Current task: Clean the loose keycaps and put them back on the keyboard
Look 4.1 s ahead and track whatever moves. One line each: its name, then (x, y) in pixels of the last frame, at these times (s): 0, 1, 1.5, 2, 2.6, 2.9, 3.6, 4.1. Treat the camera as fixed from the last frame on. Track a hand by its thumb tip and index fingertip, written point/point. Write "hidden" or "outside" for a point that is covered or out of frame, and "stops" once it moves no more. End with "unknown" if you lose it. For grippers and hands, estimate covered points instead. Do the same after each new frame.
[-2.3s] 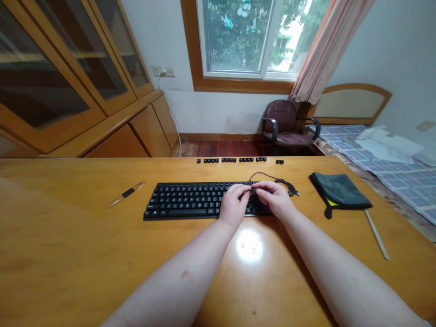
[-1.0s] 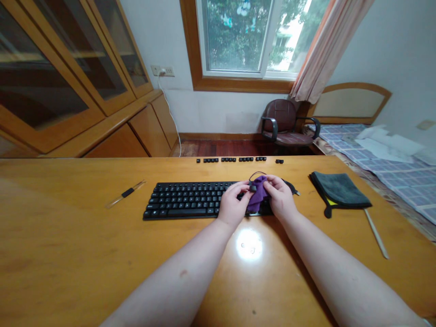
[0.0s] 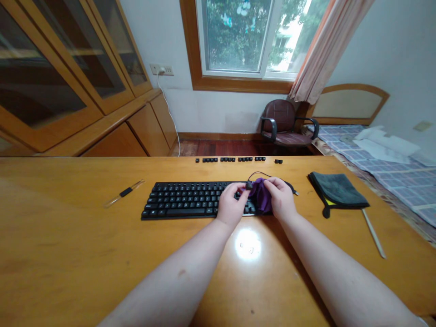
black keycap: (249, 185) (253, 190) (253, 192) (253, 194) hidden hidden (248, 190) (247, 190)
purple cleaning cloth: (261, 195) (252, 200) (258, 202) (258, 201) (250, 201) stops
left hand: (248, 190)/(247, 188) (248, 194)/(252, 191) (252, 196)/(255, 196) (252, 196)/(255, 196) (250, 197)/(248, 196) stops
right hand: (264, 181)/(264, 184) (253, 196)/(255, 193) (257, 193)/(256, 193) (257, 192)/(257, 192) (251, 196)/(250, 191) (251, 195)/(249, 193) (252, 192)/(250, 193) (253, 191)/(251, 192)

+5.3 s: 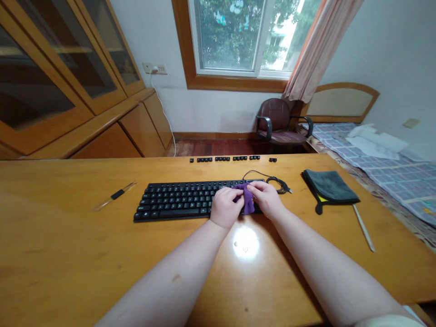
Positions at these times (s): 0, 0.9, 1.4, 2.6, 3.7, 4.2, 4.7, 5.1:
black keycap: hidden hidden (243, 186) (261, 176) (254, 186) (254, 186) hidden hidden
purple cleaning cloth: (248, 199) (249, 193) (252, 198) (266, 199) (262, 208) stops
left hand: (243, 195)/(245, 196) (244, 196)/(246, 194) (240, 190)/(241, 188) (259, 216)/(265, 214) (254, 209)/(253, 202) stops
right hand: (247, 188)/(247, 191) (253, 182)/(252, 185) (260, 183)/(255, 180) (264, 176)/(262, 178) (257, 186)/(253, 185) stops

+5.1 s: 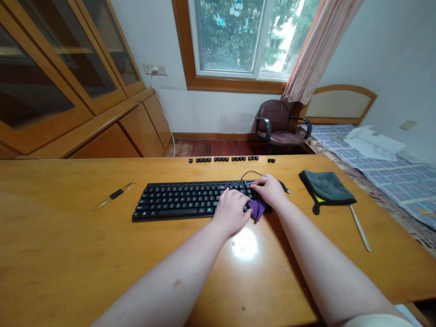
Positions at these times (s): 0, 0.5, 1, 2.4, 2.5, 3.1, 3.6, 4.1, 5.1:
black keycap: (269, 161) (269, 161) (269, 161) (258, 159) (245, 169) (240, 191) (239, 188) (236, 186) (235, 189)
purple cleaning cloth: (257, 208) (262, 197) (268, 188) (269, 183) (258, 184) (242, 207) (245, 187) (243, 191) (241, 193)
left hand: (251, 210)/(251, 203) (250, 211)/(251, 200) (246, 204)/(246, 197) (242, 192)/(245, 187) (234, 187)/(239, 184) (237, 187)/(238, 200) (233, 185)/(240, 186) (231, 185)/(235, 191) (233, 186)/(236, 193)
right hand: (252, 184)/(252, 186) (270, 174)/(269, 173) (272, 168)/(277, 160) (258, 162)/(260, 161) (245, 172)/(246, 170) (241, 193)/(240, 189) (249, 178)/(253, 170) (248, 181)/(248, 175) (243, 183)/(242, 180)

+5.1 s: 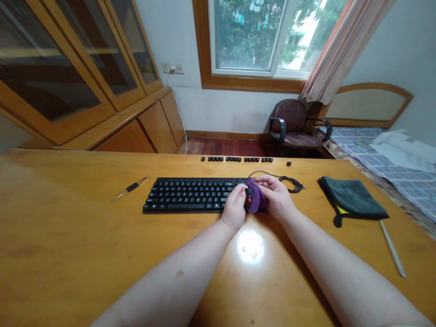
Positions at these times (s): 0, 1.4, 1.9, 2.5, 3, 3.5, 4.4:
left hand: (247, 189)/(250, 196) (253, 192)/(258, 188) (254, 191)/(259, 186) (255, 189)/(259, 187) (253, 188)/(255, 185) (254, 189)/(255, 188) (249, 193)/(254, 193)
right hand: (258, 186)/(257, 182) (253, 195)/(248, 188) (254, 191)/(255, 192) (255, 190)/(254, 192) (253, 193)/(252, 184) (254, 193)/(254, 189) (255, 189)/(254, 190)

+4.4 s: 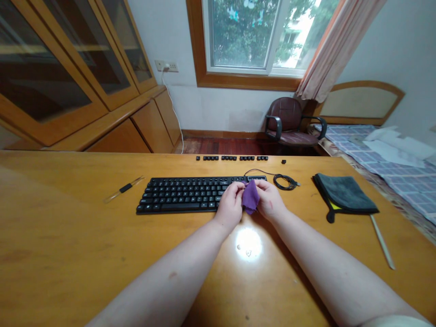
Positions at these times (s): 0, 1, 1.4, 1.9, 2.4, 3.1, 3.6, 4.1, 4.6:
black keycap: hidden (242, 191) (249, 187) (264, 179) (264, 182) (264, 182) hidden hidden hidden
purple cleaning cloth: (251, 196) (255, 196) (260, 193) (271, 200) (278, 205) hidden hidden hidden (314, 182)
left hand: (243, 191)/(248, 191) (241, 187)/(244, 197) (244, 187)/(248, 194) (251, 201)/(256, 197) stops
right hand: (249, 187)/(248, 188) (252, 191)/(247, 184) (251, 189)/(250, 183) (263, 179)/(262, 177) (262, 183)/(261, 180) (262, 181)/(262, 181) (261, 180)/(263, 175) (295, 162)/(297, 155) (282, 166)/(282, 162)

